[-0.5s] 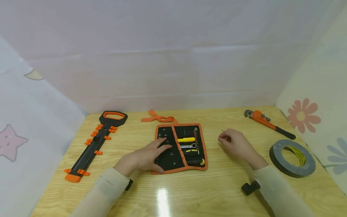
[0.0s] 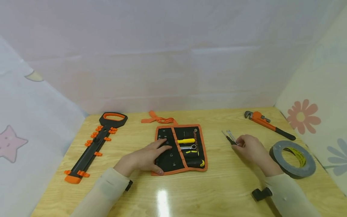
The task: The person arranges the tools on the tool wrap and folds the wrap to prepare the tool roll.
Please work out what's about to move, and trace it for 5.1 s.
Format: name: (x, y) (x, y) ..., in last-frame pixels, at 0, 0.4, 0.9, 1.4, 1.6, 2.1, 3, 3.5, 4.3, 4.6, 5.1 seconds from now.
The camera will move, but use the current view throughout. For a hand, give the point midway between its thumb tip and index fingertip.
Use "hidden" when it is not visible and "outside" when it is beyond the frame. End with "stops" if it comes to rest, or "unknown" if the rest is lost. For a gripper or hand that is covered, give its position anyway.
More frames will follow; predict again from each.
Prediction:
small black-handled screwdriver: (231, 140) (230, 140) (219, 135) (201, 134) (196, 134) (190, 136) (182, 136) stops
right hand: (230, 146) (230, 147) (220, 139) (201, 136) (196, 136) (189, 135) (180, 135) (177, 135) (205, 135) (221, 140) (236, 150)

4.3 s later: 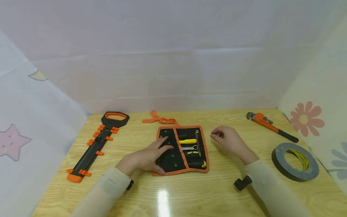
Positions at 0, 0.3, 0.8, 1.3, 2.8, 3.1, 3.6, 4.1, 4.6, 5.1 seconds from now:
small silver combination wrench: (234, 139) (234, 139) (239, 142) (236, 142) (201, 133) (195, 132) (188, 131) (185, 131) (184, 129) (180, 130)
right hand: (206, 136) (223, 141) (238, 151) (238, 151) (208, 135) (201, 133) (194, 131) (189, 130) (186, 129) (180, 131)

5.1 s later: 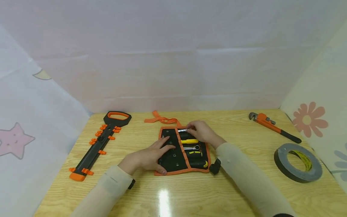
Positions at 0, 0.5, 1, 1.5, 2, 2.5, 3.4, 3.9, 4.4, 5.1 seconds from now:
black tool wrap with orange trim: (184, 151) (184, 151) (184, 151) (184, 151) (183, 150) (183, 147) (183, 144) (183, 144) (183, 142) (183, 141)
right hand: (181, 130) (181, 129) (198, 139) (200, 162) (199, 167) (199, 162) (198, 149) (194, 150) (194, 144) (193, 140)

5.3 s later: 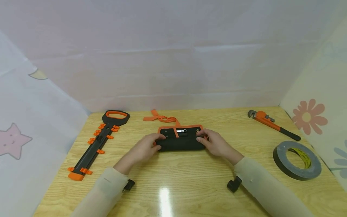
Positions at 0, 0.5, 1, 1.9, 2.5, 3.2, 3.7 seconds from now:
black tool wrap with orange trim: (181, 139) (182, 138) (181, 136) (182, 132) stops
left hand: (159, 143) (158, 137) (157, 134) (158, 129) (161, 126) (163, 129) (163, 130)
right hand: (192, 137) (191, 140) (192, 135) (193, 126) (195, 122) (193, 127) (195, 129)

